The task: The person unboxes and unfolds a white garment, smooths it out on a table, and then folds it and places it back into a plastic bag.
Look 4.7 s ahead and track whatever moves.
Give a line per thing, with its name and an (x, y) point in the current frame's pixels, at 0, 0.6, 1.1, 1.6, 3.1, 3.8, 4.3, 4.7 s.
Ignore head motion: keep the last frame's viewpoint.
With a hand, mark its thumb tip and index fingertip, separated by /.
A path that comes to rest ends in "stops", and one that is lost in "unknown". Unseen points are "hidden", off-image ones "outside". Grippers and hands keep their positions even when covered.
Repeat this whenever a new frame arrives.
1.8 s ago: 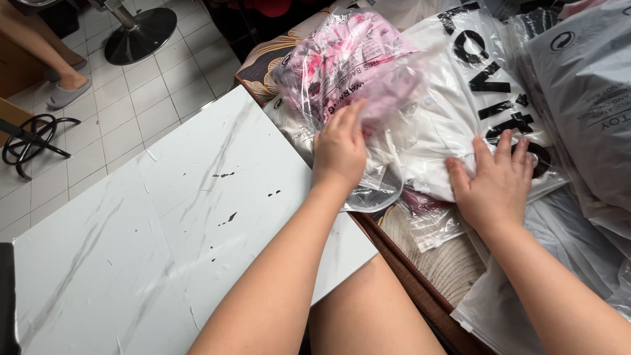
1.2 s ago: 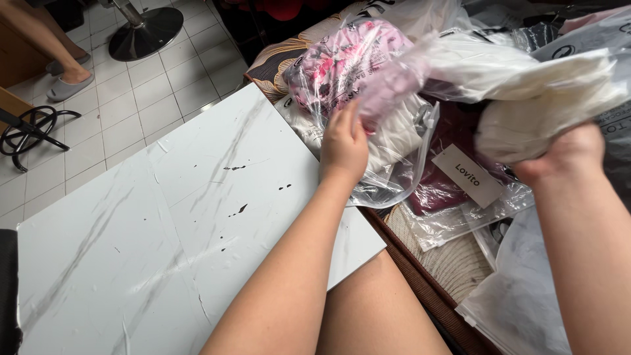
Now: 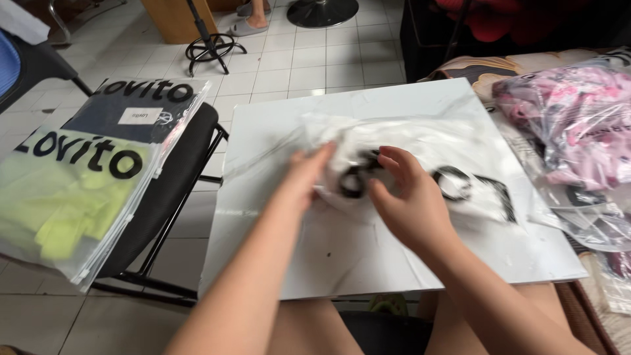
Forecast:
white dress: (409, 163) (380, 138) (372, 132) (384, 124) (359, 128) (364, 133) (362, 123) (360, 144)
clear Lovito zip bag: (414, 170) (386, 145) (382, 138) (395, 129) (362, 132) (367, 134) (372, 121) (366, 139)
left hand: (329, 145)/(306, 152) (318, 175)/(316, 169) (307, 161)/(302, 163) (309, 166)/(311, 160) (268, 170)/(268, 161) (367, 189)/(355, 165) (376, 128)/(378, 127) (310, 182)/(306, 178)
right hand: (376, 188)/(387, 154) (345, 210)/(352, 175) (399, 219)/(373, 195) (390, 192)/(384, 181) (435, 198)/(434, 192) (464, 180)/(462, 167) (404, 155)/(391, 142) (372, 180)/(379, 170)

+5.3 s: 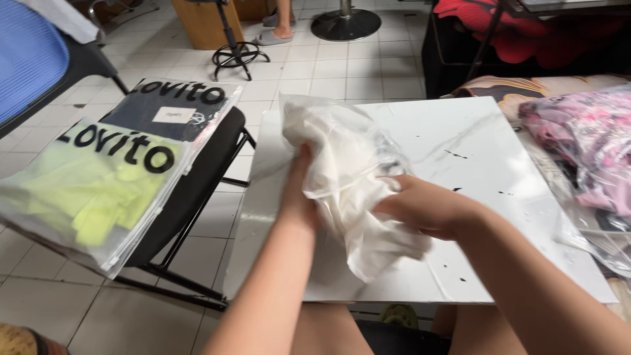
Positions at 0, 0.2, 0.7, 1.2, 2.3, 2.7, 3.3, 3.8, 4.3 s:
white dress: (357, 192) (405, 181) (410, 157) (426, 163) (364, 185) (362, 209) stops
clear Lovito zip bag: (340, 148) (304, 145) (311, 123) (324, 136) (202, 158) (288, 170) (327, 156) (490, 132) outside
left hand: (304, 146)/(329, 146) (265, 126)/(272, 137) (286, 115)/(265, 112) (360, 173)/(330, 155) (152, 171)/(156, 174) (255, 152)/(241, 134) (254, 157)/(225, 166) (389, 102)/(358, 98) (579, 157)/(540, 123)
right hand: (374, 207)/(366, 199) (464, 163)/(444, 154) (524, 150)/(521, 151) (360, 190)/(366, 167) (350, 205)/(353, 170) (334, 162)/(342, 142) (388, 165)/(378, 158) (593, 160)/(598, 139) outside

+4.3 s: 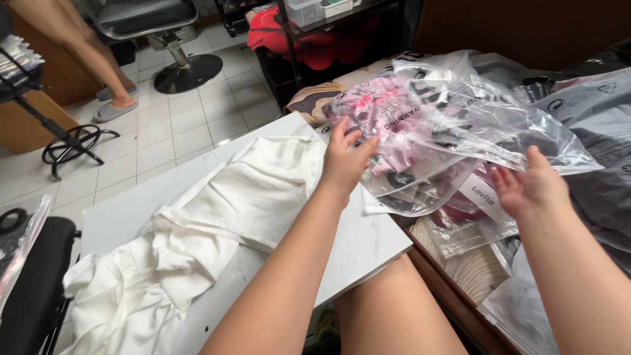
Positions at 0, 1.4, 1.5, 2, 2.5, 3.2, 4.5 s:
white dress: (202, 237) (217, 219) (223, 215) (243, 227) (216, 258) (217, 275) (256, 206)
left hand: (374, 140)/(346, 120) (143, 265)/(123, 255) (145, 266)/(131, 258) (198, 231)/(199, 219) (175, 229)/(170, 231) (190, 240)/(184, 218) (201, 284)/(194, 270)
right hand: (527, 146)/(527, 149) (312, 190)/(299, 178) (277, 206)/(268, 186) (234, 270)/(256, 262) (263, 243)/(266, 236) (205, 310)/(211, 250) (267, 182)/(271, 154)

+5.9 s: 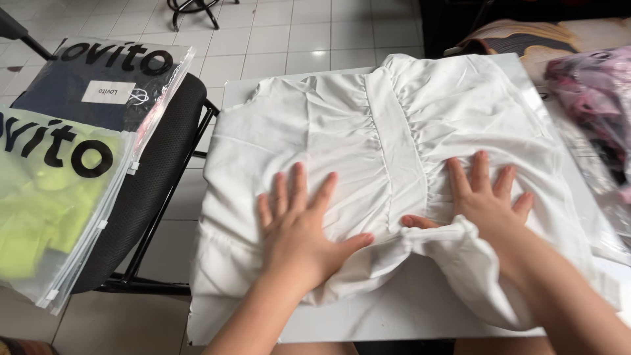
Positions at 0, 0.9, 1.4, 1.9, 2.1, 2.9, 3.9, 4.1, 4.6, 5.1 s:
white dress: (385, 177) (371, 130) (386, 134) (392, 138) (375, 153) (336, 189) stops
left hand: (371, 241)/(332, 169) (338, 151)/(331, 137) (325, 196)/(327, 182) (317, 207)/(322, 198) (296, 215)/(289, 220) (449, 236)/(418, 202) (420, 195)/(414, 172) (425, 200)/(423, 174) (430, 198)/(424, 176) (434, 202)/(431, 174)
right hand: (403, 224)/(454, 156) (398, 166)/(399, 140) (511, 193)/(515, 161) (404, 217)/(396, 187) (396, 225)/(391, 216) (446, 194)/(448, 203) (461, 120)/(442, 107) (437, 127)/(433, 118) (430, 143)/(448, 150) (467, 120)/(465, 125)

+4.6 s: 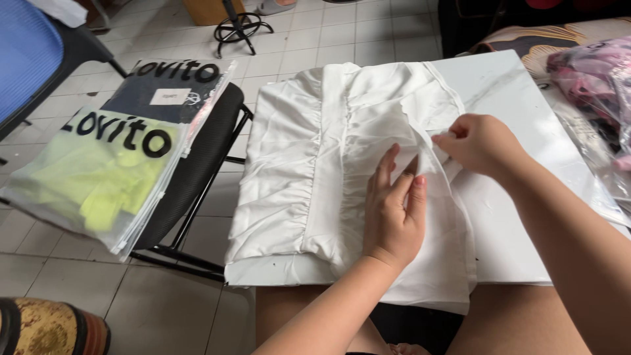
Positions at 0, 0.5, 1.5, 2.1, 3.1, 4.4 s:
white dress: (347, 176) (349, 176) (353, 179) (357, 178) (404, 180) (405, 157)
left hand: (425, 180)/(422, 163) (429, 183)/(428, 161) (438, 188)/(442, 158) (479, 234)/(459, 190) (347, 170)/(323, 140) (352, 240)/(334, 227)
right hand: (434, 138)/(454, 146) (468, 116)/(467, 120) (461, 126)/(461, 113) (374, 146)/(370, 119) (422, 155)/(442, 124) (386, 209)/(380, 197)

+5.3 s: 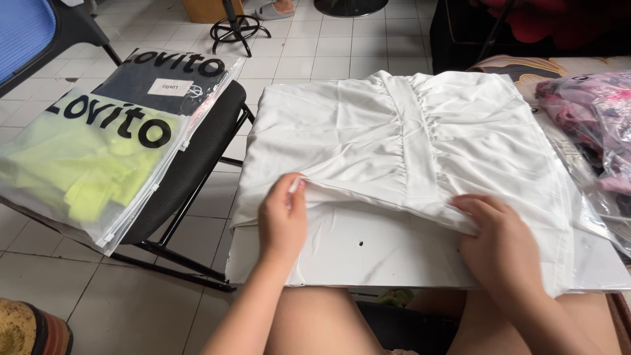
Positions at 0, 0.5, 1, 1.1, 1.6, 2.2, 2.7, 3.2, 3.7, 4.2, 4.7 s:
white dress: (409, 158) (403, 140) (397, 156) (396, 153) (392, 131) (398, 156) (397, 155) (403, 161) (405, 165) stops
left hand: (303, 184)/(303, 179) (281, 159)/(282, 157) (282, 207)/(287, 207) (273, 201)/(279, 201) (293, 141)/(289, 143) (291, 126)/(285, 126) (302, 154)/(297, 154) (308, 159)/(302, 159) (320, 162)/(313, 158) (243, 216)/(248, 203) (207, 217)/(207, 211)
right hand: (469, 231)/(451, 200) (550, 170)/(534, 149) (517, 217)/(509, 226) (519, 208)/(510, 221) (487, 136)/(491, 133) (537, 149)/(538, 149) (410, 164)/(419, 134) (486, 173)/(501, 151) (332, 188)/(330, 156) (343, 190)/(339, 158) (344, 189)/(339, 159)

